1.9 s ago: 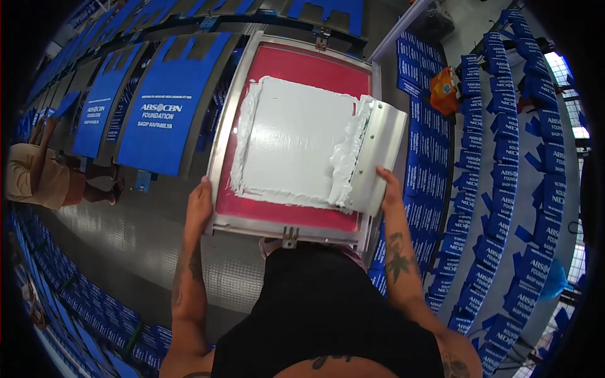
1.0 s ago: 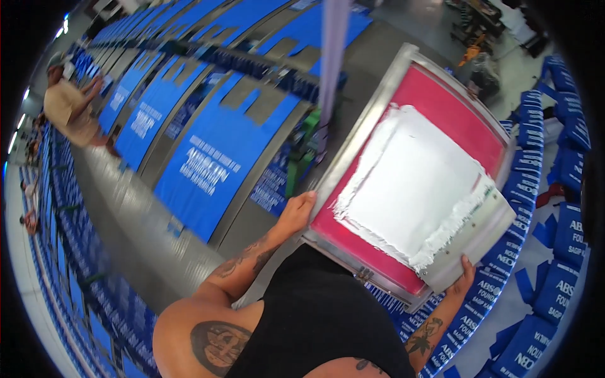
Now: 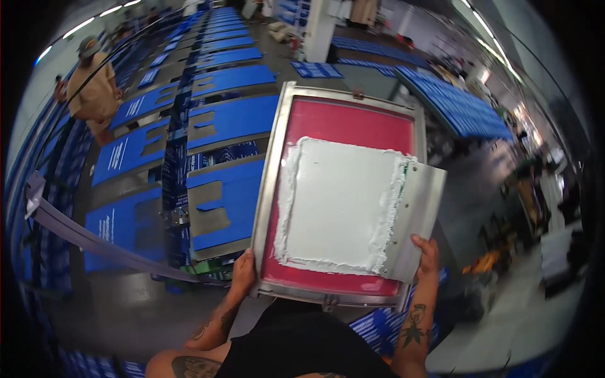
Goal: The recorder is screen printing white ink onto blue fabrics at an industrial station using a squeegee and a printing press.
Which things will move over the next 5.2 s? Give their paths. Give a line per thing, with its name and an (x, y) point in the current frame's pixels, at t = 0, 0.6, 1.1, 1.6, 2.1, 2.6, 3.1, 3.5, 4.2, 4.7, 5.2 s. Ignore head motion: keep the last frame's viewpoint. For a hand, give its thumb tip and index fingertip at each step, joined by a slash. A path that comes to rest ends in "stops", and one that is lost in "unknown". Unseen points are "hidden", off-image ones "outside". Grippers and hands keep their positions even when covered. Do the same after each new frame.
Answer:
metal screen printing frame with red mesh: (344, 197) (281, 153) (258, 186) (254, 186) stops
metal squeegee with green blade: (416, 223) (337, 119) (266, 138) (252, 140) (254, 139) (233, 159) (268, 176) (312, 171) (306, 172) (300, 173) (267, 181)
left hand: (249, 249)/(255, 262) (270, 250)/(279, 253) (305, 267)/(313, 267) (300, 258)/(308, 264) (304, 254)/(309, 263) (302, 256)/(305, 259) (279, 204)/(266, 199) (330, 198)/(316, 193) (311, 203)/(302, 201) (303, 206)/(297, 204) (272, 213)/(266, 214)
right hand: (416, 238)/(415, 230) (347, 120)/(336, 123) (276, 132)/(268, 141) (260, 135)/(256, 143) (258, 134)/(257, 143) (239, 148)/(230, 152) (267, 149)/(260, 153) (311, 145)/(302, 149) (300, 147)/(292, 152) (294, 148)/(287, 152) (267, 154)/(260, 159)

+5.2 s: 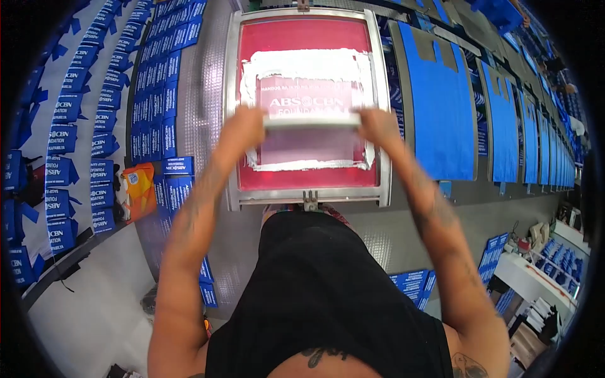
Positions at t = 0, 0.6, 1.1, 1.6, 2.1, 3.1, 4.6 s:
metal screen printing frame with red mesh: (306, 100) (306, 100) (306, 100) (302, 106) (303, 108) (305, 111) (436, 114)
metal squeegee with green blade: (311, 123) (314, 51) (290, 59) (289, 41) (289, 33) (323, 154) (477, 122)
left hand: (259, 126)/(262, 119) (270, 55)/(266, 48) (270, 104)/(267, 87) (314, 211)/(310, 226) (311, 216)/(313, 229) (307, 206)/(299, 219) (359, 143)/(346, 149)
right hand: (358, 127)/(354, 116) (355, 59)/(349, 45) (330, 62)/(325, 49) (311, 43)/(310, 34) (312, 37)/(307, 28) (354, 167)/(352, 151) (481, 127)/(471, 127)

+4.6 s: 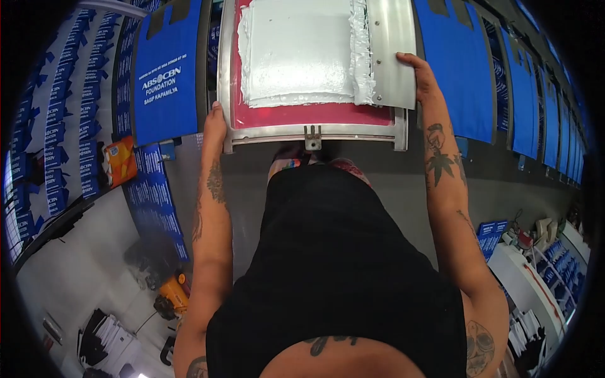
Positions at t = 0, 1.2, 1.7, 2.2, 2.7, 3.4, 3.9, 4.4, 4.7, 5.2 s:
metal squeegee with green blade: (392, 49) (317, 105) (309, 24) (313, 23) (309, 65) outside outside outside (307, 25) (327, 93)
left hand: (215, 100)/(222, 107) (264, 123)/(272, 102) (261, 31)/(267, 26) (264, 28)/(270, 22) (261, 76)/(267, 68) outside (313, 154)/(319, 171) (318, 158)/(320, 176) (324, 159)/(324, 176) (286, 137)/(282, 143)
right hand: (398, 55)/(388, 58) (371, 120)/(365, 99) (353, 29)/(350, 20) (356, 25)/(354, 20) (358, 74)/(354, 65) (345, 1)/outside outside outside (337, 30)/(328, 19) (359, 110)/(358, 95)

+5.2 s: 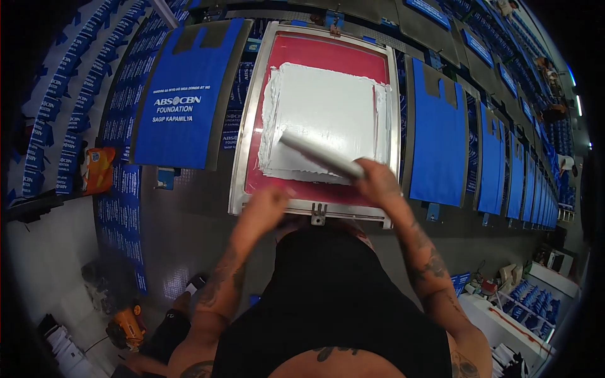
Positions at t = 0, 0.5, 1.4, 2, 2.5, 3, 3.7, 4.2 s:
metal screen printing frame with red mesh: (323, 119) (364, 126) (435, 144) stops
metal squeegee with green blade: (331, 159) (423, 152) (467, 156) (448, 122) (434, 188) (433, 130) (430, 194) (432, 103)
left hand: (290, 193)/(282, 197) (254, 167)/(253, 174) (361, 164)/(345, 171) (358, 177)/(349, 178) (407, 191)/(416, 181) (411, 123)/(413, 119) (407, 191)/(412, 186) (410, 95)/(408, 88)
right hand: (356, 177)/(357, 164) (428, 162)/(415, 159) (471, 162)/(461, 161) (460, 143)/(457, 134) (452, 203)/(452, 190) (452, 143)/(450, 135) (447, 204)/(446, 194) (452, 115)/(450, 107)

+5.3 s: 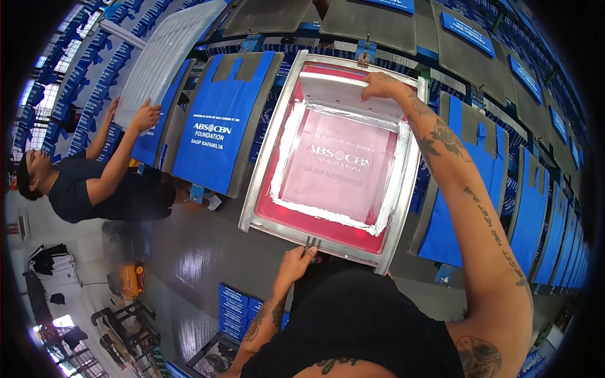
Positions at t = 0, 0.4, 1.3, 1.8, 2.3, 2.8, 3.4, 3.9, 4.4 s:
metal screen printing frame with red mesh: (336, 157) (335, 162) (336, 163) (364, 169) (361, 172) (364, 171) (363, 163) stops
metal squeegee with green blade: (348, 93) (350, 91) (399, 186) (425, 203) (424, 197) (424, 197) (381, 141) (349, 222) (367, 157)
left hand: (315, 248)/(308, 259) (313, 252)/(312, 263) (249, 191)/(245, 191) (269, 189)/(272, 200) (273, 191)/(275, 200) (279, 192)/(282, 194) (284, 189)/(284, 186) (310, 219)/(320, 211) (329, 153)/(333, 148)
right hand: (365, 99)/(365, 87) (363, 104)/(363, 93) (397, 199)/(402, 196) (427, 211)/(419, 206) (427, 204)/(422, 200) (426, 203)/(419, 199) (391, 159)/(400, 153) (384, 243)/(384, 229) (401, 175)/(404, 170)

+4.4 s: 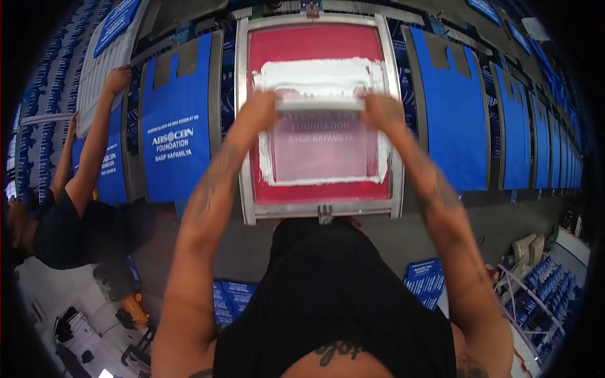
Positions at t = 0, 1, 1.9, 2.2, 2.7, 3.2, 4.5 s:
metal screen printing frame with red mesh: (320, 113) (320, 113) (320, 113) (309, 119) (315, 123) (314, 119) (400, 123)
metal squeegee with green blade: (320, 104) (318, 93) (305, 58) (301, 43) (307, 58) (327, 208) (480, 140)
left hand: (274, 115)/(277, 107) (276, 98)/(277, 90) (312, 219)/(316, 232) (322, 219)/(322, 231) (327, 226)/(331, 238) (334, 224)/(337, 234) (332, 189)/(330, 190)
right hand: (366, 113)/(366, 107) (360, 96)/(358, 89) (338, 59)/(329, 49) (323, 46)/(318, 34) (331, 63)/(323, 48) (354, 216)/(343, 208) (487, 152)/(477, 146)

